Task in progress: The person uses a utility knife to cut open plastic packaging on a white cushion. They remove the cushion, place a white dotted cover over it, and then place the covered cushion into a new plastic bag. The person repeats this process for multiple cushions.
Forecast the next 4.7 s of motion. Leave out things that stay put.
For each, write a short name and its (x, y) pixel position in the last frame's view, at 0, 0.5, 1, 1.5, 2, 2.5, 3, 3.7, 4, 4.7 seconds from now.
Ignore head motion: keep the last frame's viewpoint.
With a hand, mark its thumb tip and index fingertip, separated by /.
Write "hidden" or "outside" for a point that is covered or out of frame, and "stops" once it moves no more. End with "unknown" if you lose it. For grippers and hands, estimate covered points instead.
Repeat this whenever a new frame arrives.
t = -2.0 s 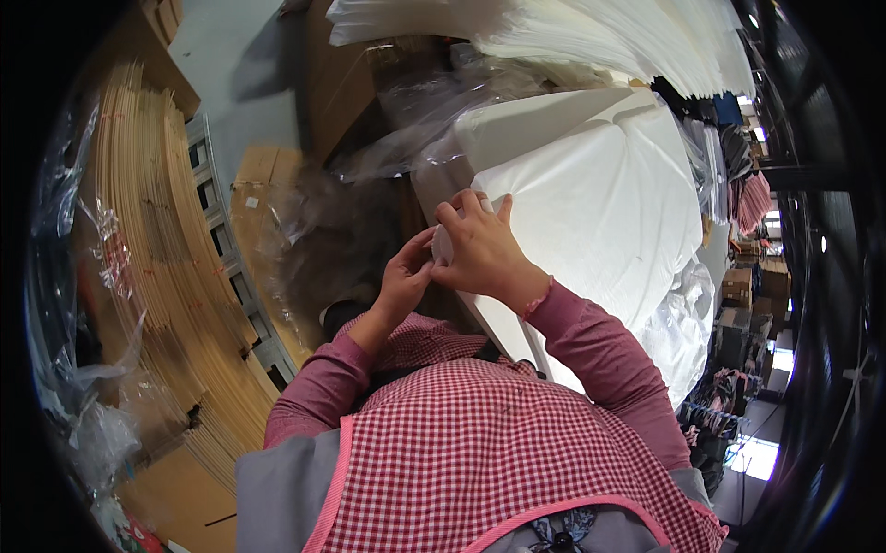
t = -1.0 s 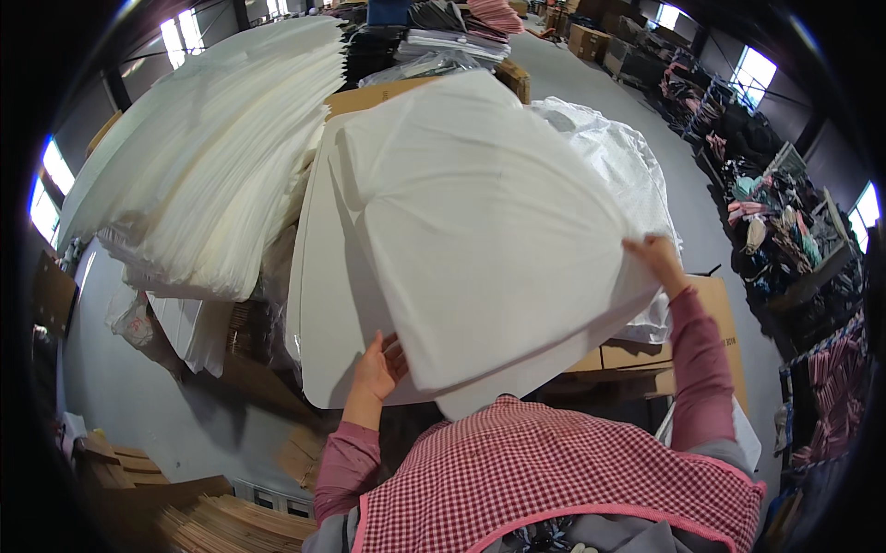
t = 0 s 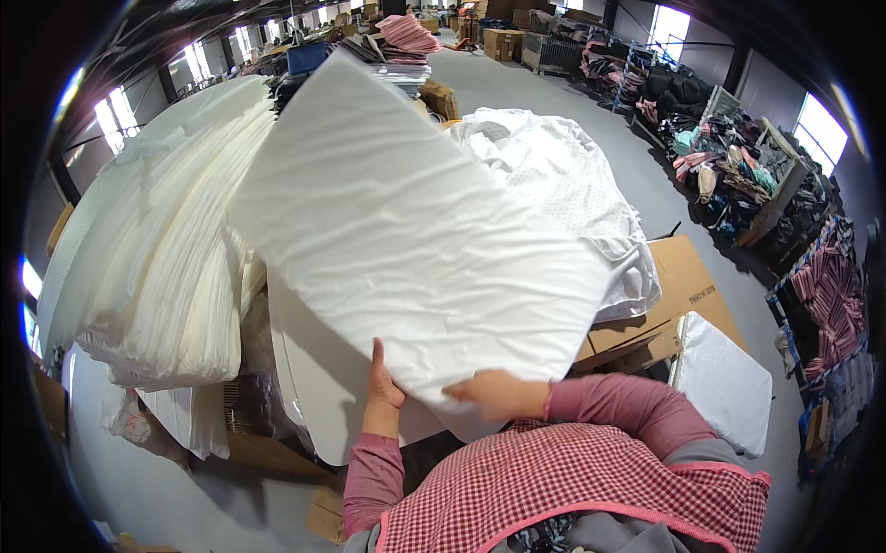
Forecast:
white cushion: (415, 249) (412, 238) (614, 134) (695, 307) (657, 309) (603, 340) (656, 326) (675, 319) (681, 300) (624, 279)
white dotted cover: (561, 187) (561, 187) (564, 208) (566, 224) (551, 189) (610, 205) (617, 228) (642, 237) (639, 244) (613, 166)
left hand: (375, 343)/(398, 332) (400, 366)/(388, 337) (447, 212)/(475, 201) (620, 327)/(620, 308) (549, 160)/(543, 170) (558, 180)/(553, 172) (623, 344)/(626, 321) (624, 258)/(615, 246) (626, 358)/(613, 363) (497, 211)/(505, 221)
right hand: (477, 404)/(455, 390) (546, 191)/(566, 195) (760, 155)/(756, 171) (785, 266)/(778, 281) (745, 284)/(744, 301) (658, 275)/(649, 288) (699, 252)/(697, 264) (710, 235)/(702, 230) (710, 226)/(704, 223) (677, 237)/(677, 239)

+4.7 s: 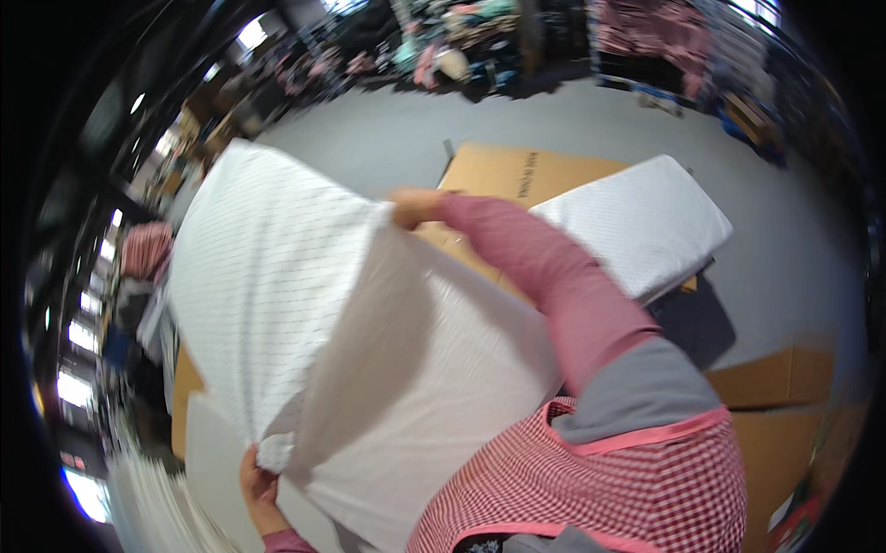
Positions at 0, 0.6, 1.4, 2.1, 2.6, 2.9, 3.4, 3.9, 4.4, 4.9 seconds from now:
white cushion: (381, 353) (366, 388) (355, 440) (352, 435) (352, 456) (383, 432) (443, 421) (392, 426) (386, 392) (483, 217)
white dotted cover: (270, 276) (366, 388) (355, 440) (352, 435) (352, 456) (383, 432) (443, 421) (392, 426) (386, 392) (483, 217)
white cushion: (637, 224) (637, 224) (637, 224) (637, 224) (637, 224) (637, 224) (637, 224) (637, 224) (637, 224) (656, 227)
white dotted cover: (637, 224) (637, 224) (637, 224) (637, 224) (637, 224) (637, 224) (637, 224) (637, 224) (637, 224) (656, 227)
left hand: (249, 446)/(262, 439) (342, 519)/(341, 506) (336, 513)/(329, 497) (330, 512)/(334, 504) outside (373, 524)/(400, 501) (443, 502)/(474, 480) (355, 537)/(363, 511) (403, 514)/(402, 492) (449, 316)/(442, 316)
right hand: (400, 226)/(403, 224) (573, 349)/(526, 363) (497, 453)/(483, 444) (495, 453)/(488, 452) (460, 479)/(453, 473) (455, 503)/(459, 506) (487, 503)/(488, 491) (533, 361)/(532, 352) (464, 419)/(435, 376) (668, 286)/(667, 295)

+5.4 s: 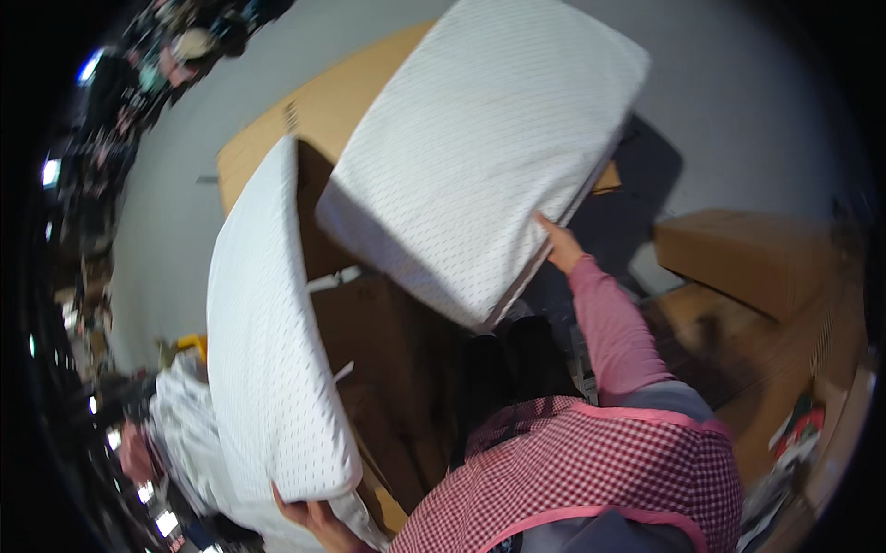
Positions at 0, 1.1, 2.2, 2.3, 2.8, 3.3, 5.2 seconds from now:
white cushion: (270, 339) (393, 160) (457, 118) (459, 120) (508, 108) (498, 102) hidden
white dotted cover: (270, 339) (393, 160) (457, 118) (459, 120) (508, 108) (498, 102) hidden
white cushion: (485, 152) (573, 154) (683, 151) (683, 151) (683, 151) (711, 176) outside
white dotted cover: (485, 152) (573, 154) (683, 151) (683, 151) (683, 151) (711, 176) outside
left hand: (292, 482)/(284, 461) (376, 395)/(384, 383) (495, 284)/(503, 284) (473, 285)/(485, 287) (453, 272)/(471, 277) (469, 271)/(475, 271) outside
right hand: (539, 214)/(545, 220) (706, 166)/(706, 172) (580, 186)/(591, 170) (577, 186)/(589, 170) (677, 252)/(708, 267) (729, 302)/(720, 287) unknown

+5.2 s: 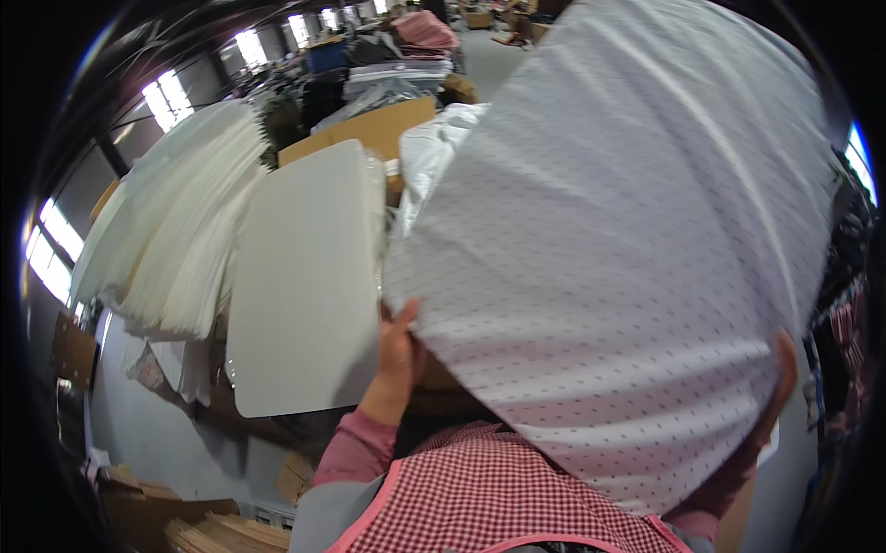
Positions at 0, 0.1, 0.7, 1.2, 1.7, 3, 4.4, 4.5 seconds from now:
white cushion: (616, 256) (523, 263) (625, 375) (671, 414) (703, 367) (615, 353) (701, 386) (698, 400)
white dotted cover: (616, 256) (523, 263) (625, 375) (671, 414) (703, 367) (615, 353) (701, 386) (698, 400)
cushion in white dotted cover: hidden hidden (603, 458) (595, 482) stops
left hand: (430, 307)/(416, 287) (301, 374)/(287, 345) (439, 545)/(426, 528) (512, 530)/(509, 525) (395, 551)/(377, 533) (408, 548)/(413, 543) (654, 488)/(644, 468) (640, 512)/(630, 490)
right hand: (761, 378)/(783, 347) (725, 313)/(734, 278) (703, 369)/(689, 346) (699, 439)/(696, 443) (755, 396)/(753, 400) (769, 338)/(751, 349) (757, 442)/(752, 444) (761, 423)/(757, 430)

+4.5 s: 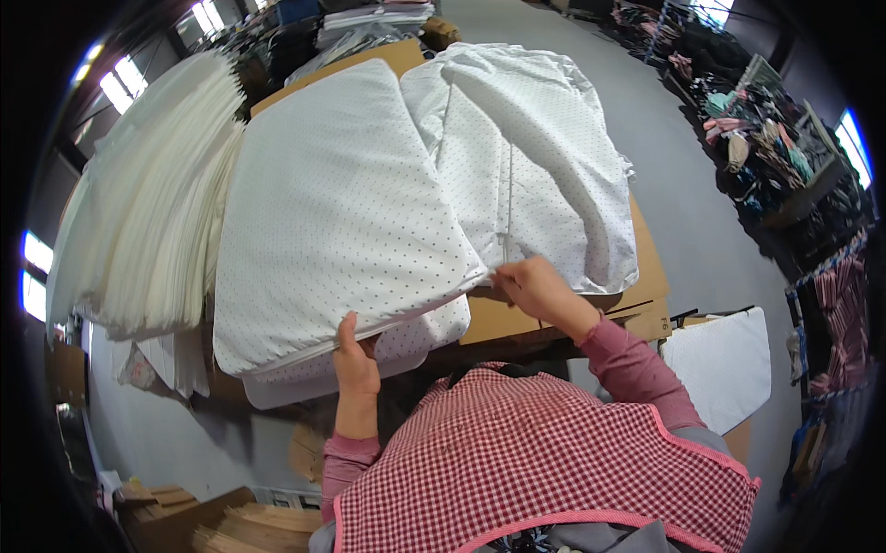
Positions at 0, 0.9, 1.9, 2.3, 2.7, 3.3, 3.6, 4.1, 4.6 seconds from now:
white cushion: (339, 221) (291, 247) (271, 249) (277, 235) (336, 207) outside (367, 34) (454, 163) (571, 226)
white dotted cover: (339, 221) (276, 260) (238, 275) (246, 257) (304, 220) outside (363, 35) (348, 182) (335, 279)
left hand: (344, 314)/(353, 305) (309, 354)/(309, 342) (303, 342)/(308, 325) (323, 319)/(335, 305) (212, 365)/(210, 354) (191, 219)/(211, 199) (182, 224)/(210, 207) (157, 352)/(163, 345) (154, 370)/(169, 364)
right hand: (496, 281)/(501, 291) (393, 293)/(387, 261) (383, 326)/(374, 318) (351, 302)/(358, 287) (448, 277)/(430, 273) outside (806, 144)/(809, 145) (777, 135)/(772, 145) (740, 182)/(733, 203)

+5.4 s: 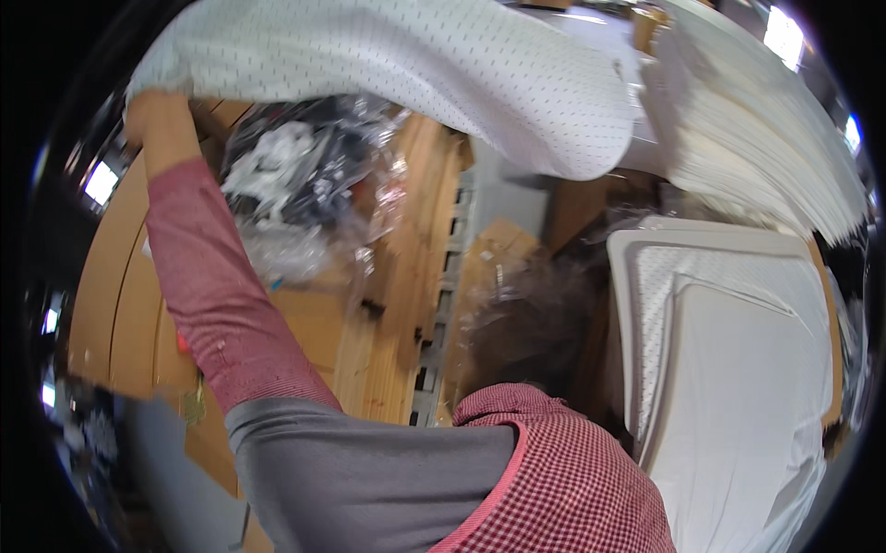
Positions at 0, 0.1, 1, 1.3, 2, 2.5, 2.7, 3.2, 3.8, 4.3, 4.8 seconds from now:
white cushion: (748, 415) (740, 397) (694, 367) (709, 413) outside outside outside (633, 519) outside outside outside
white dotted cover: (401, 62) (322, 114) (292, 318) hidden hidden hidden hidden hidden hidden hidden hidden
white dotted cover: (806, 472) (806, 472) (806, 472) (806, 472) (806, 472) (730, 494) (765, 497) (754, 543) (740, 527) (724, 552) (726, 538)
left hand: (178, 89)/(150, 98) (138, 198)/(120, 208) (552, 351)/(568, 371) (646, 401)/(647, 404) (583, 530)/(595, 543) (718, 517)/(714, 513) (788, 539)/(789, 530) unknown
right hand: (721, 482)/(707, 492) (712, 454)/(698, 464) (729, 526)/(715, 528) outside unknown

